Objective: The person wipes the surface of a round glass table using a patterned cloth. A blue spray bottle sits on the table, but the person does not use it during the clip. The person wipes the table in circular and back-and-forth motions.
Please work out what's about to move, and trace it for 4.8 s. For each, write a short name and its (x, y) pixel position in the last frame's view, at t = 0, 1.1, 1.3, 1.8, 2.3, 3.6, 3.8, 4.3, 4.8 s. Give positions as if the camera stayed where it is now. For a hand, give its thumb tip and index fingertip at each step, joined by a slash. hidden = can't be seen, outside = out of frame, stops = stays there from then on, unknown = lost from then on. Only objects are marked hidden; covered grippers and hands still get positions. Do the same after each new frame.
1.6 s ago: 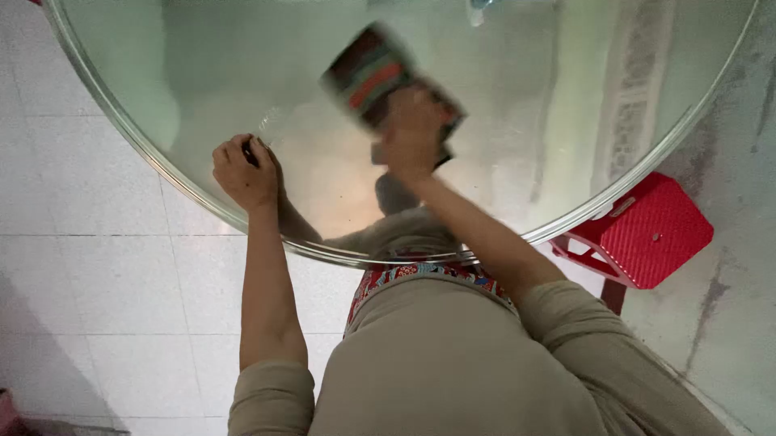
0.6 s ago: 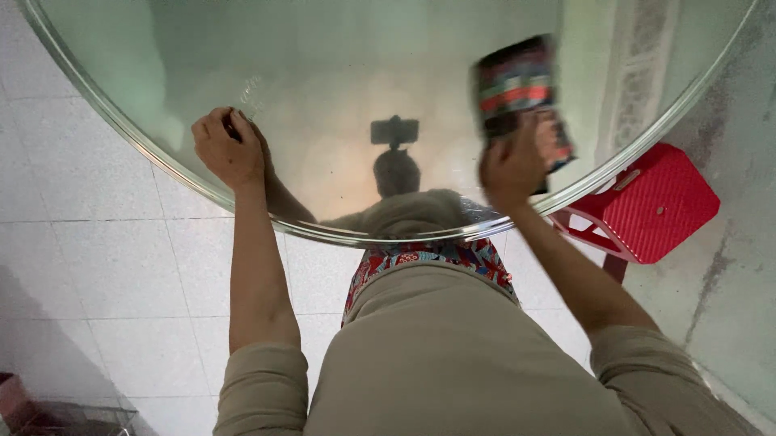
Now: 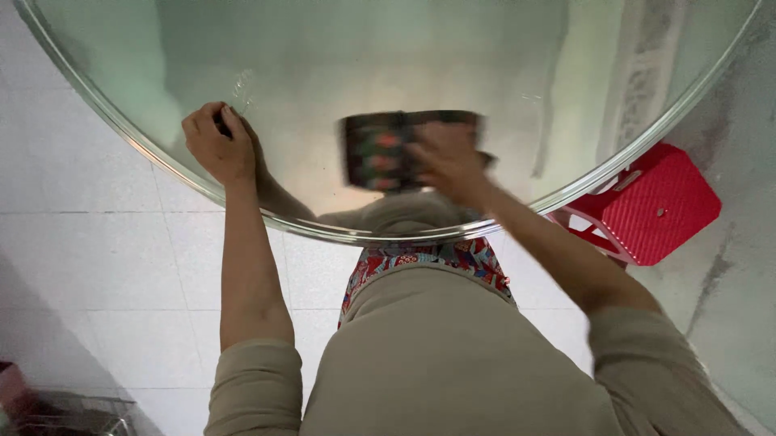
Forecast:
dark patterned cloth: (406, 149) (429, 84) (460, 99) (410, 71) (462, 151) (507, 84) (558, 20) (345, 147) outside
left hand: (221, 109)/(216, 104) (225, 108)/(220, 100) (221, 105)/(218, 97) (218, 101)/(215, 92) (217, 101)/(214, 93) (223, 129)/(220, 126) (235, 148)/(229, 143) (240, 157)/(233, 153) (242, 161)/(235, 155)
right hand: (409, 171)/(405, 141) (423, 122)/(431, 71) (457, 143)/(465, 92) (398, 111)/(413, 58) (459, 175)/(460, 152) (510, 114)/(506, 87) (530, 40)/(556, 17) (365, 166)/(340, 150) outside

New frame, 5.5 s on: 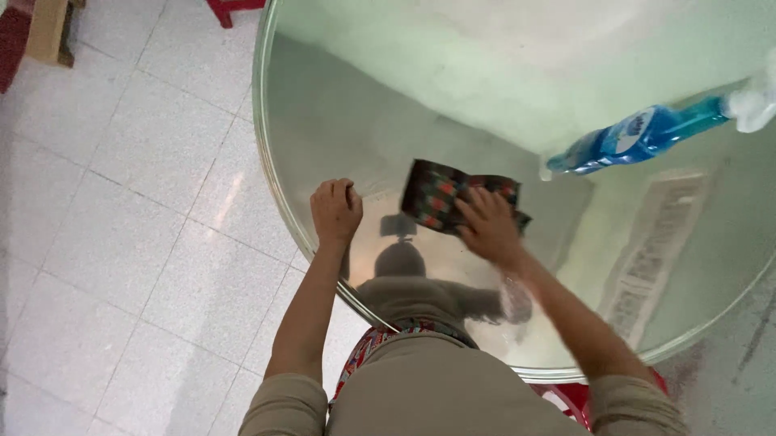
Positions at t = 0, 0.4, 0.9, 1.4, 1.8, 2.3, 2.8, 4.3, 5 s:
dark patterned cloth: (458, 201) (519, 127) (518, 120) (516, 118) (514, 115) (514, 116) (515, 109) (502, 114) (519, 106)
right hand: (460, 222)/(457, 197) (510, 146)/(525, 123) (506, 136)/(523, 118) (501, 140)/(521, 114) (498, 135)/(518, 108) (504, 135)/(517, 110) (509, 127)/(517, 103) (498, 131)/(504, 108) (510, 126)/(520, 97)

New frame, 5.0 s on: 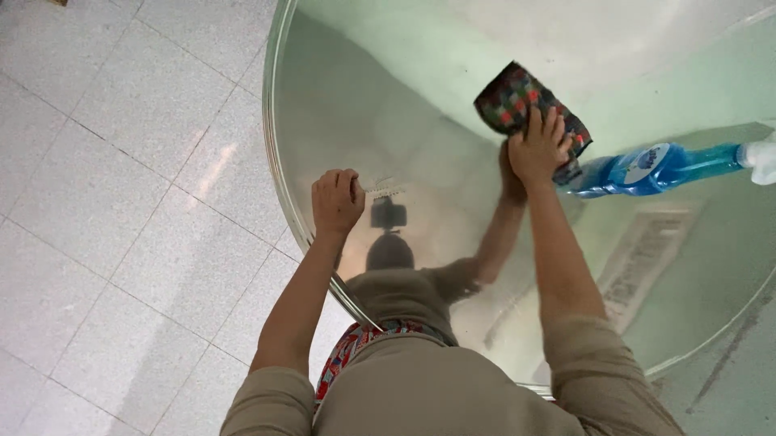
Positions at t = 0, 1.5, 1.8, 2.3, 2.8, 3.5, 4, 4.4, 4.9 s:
dark patterned cloth: (530, 117) (409, 182) (521, 110) (413, 104) (544, 114) (422, 172) (555, 162) (444, 164) (540, 212)
right hand: (517, 137)/(533, 108) (409, 207)/(402, 183) (515, 135)/(519, 105) (405, 131)/(409, 99) (536, 135)/(543, 109) (417, 197)/(414, 173) (540, 173)/(560, 155) (431, 188)/(443, 161) (530, 231)/(538, 207)

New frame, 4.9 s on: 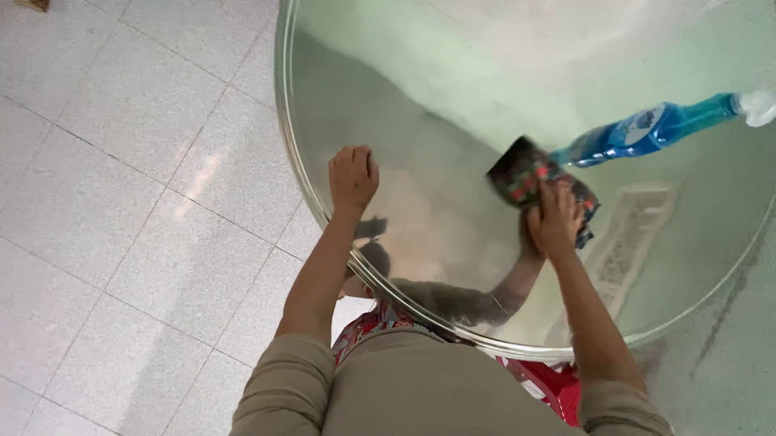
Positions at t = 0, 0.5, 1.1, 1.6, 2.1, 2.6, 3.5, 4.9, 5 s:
dark patterned cloth: (542, 188) (464, 122) (434, 177) (380, 173) (353, 190) (364, 90) (391, 14) (459, 146) (459, 151)
left hand: (369, 159)/(368, 155) (373, 158)/(374, 154) (473, 181)/(462, 145) (414, 174)/(404, 131) (381, 193)/(357, 153) (398, 95)/(386, 48) (418, 16)/outside (480, 166)/(492, 133) (482, 173)/(496, 141)
right hand: (533, 207)/(540, 182) (444, 139)/(464, 117) (535, 154)/(540, 147) (535, 153)/(537, 150) (527, 156)/(530, 152) (534, 153)/(536, 153) (547, 173)/(549, 170) (539, 187)/(544, 185) (540, 187)/(544, 185)

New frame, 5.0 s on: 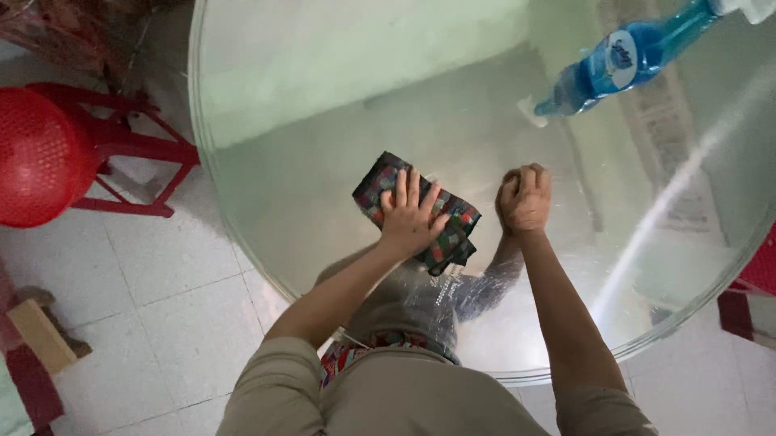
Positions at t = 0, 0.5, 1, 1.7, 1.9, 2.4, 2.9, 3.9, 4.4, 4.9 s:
dark patterned cloth: (416, 211) (451, 157) (565, 71) (533, 125) (561, 76) (444, 112) (552, 79) (480, 112) (503, 45) (492, 46)
left hand: (449, 214)/(440, 180) (418, 134)/(419, 114) (368, 132)/(363, 121) (369, 134)/(359, 121) (371, 133)/(359, 121) (366, 137)/(356, 122) (369, 135)/(359, 121) (367, 136)/(357, 122) (369, 134)/(362, 124) (369, 135)/(362, 126)
right hand: (516, 178)/(518, 174) (432, 172)/(433, 155) (542, 79)/(563, 55) (511, 147)/(522, 114) (538, 88)/(560, 60) (428, 134)/(436, 103) (532, 93)/(549, 65) (461, 135)/(472, 103) (485, 63)/(509, 20) (484, 59)/(495, 21)

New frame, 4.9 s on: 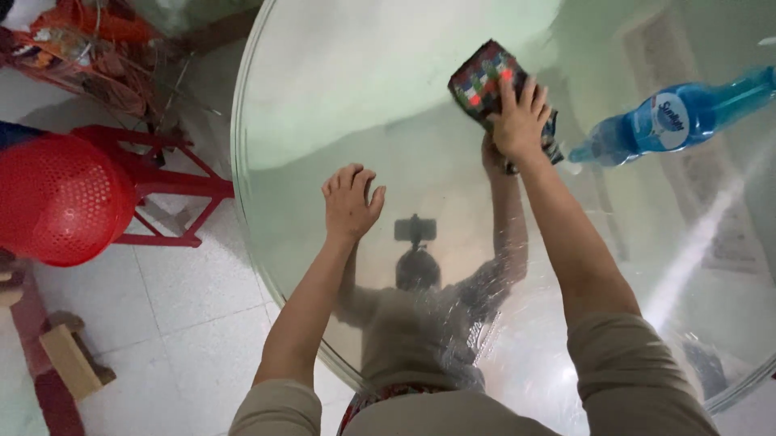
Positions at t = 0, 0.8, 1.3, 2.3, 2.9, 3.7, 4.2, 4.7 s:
dark patterned cloth: (501, 99) (498, 94) (498, 89) (504, 78) (464, 207) (479, 141) (546, 108) (455, 105)
right hand: (493, 111)/(503, 76) (488, 108)/(510, 70) (488, 103)/(511, 64) (492, 92)/(518, 53) (453, 234)/(449, 203) (460, 164)/(472, 138) (533, 134)/(543, 102) (437, 127)/(450, 98)

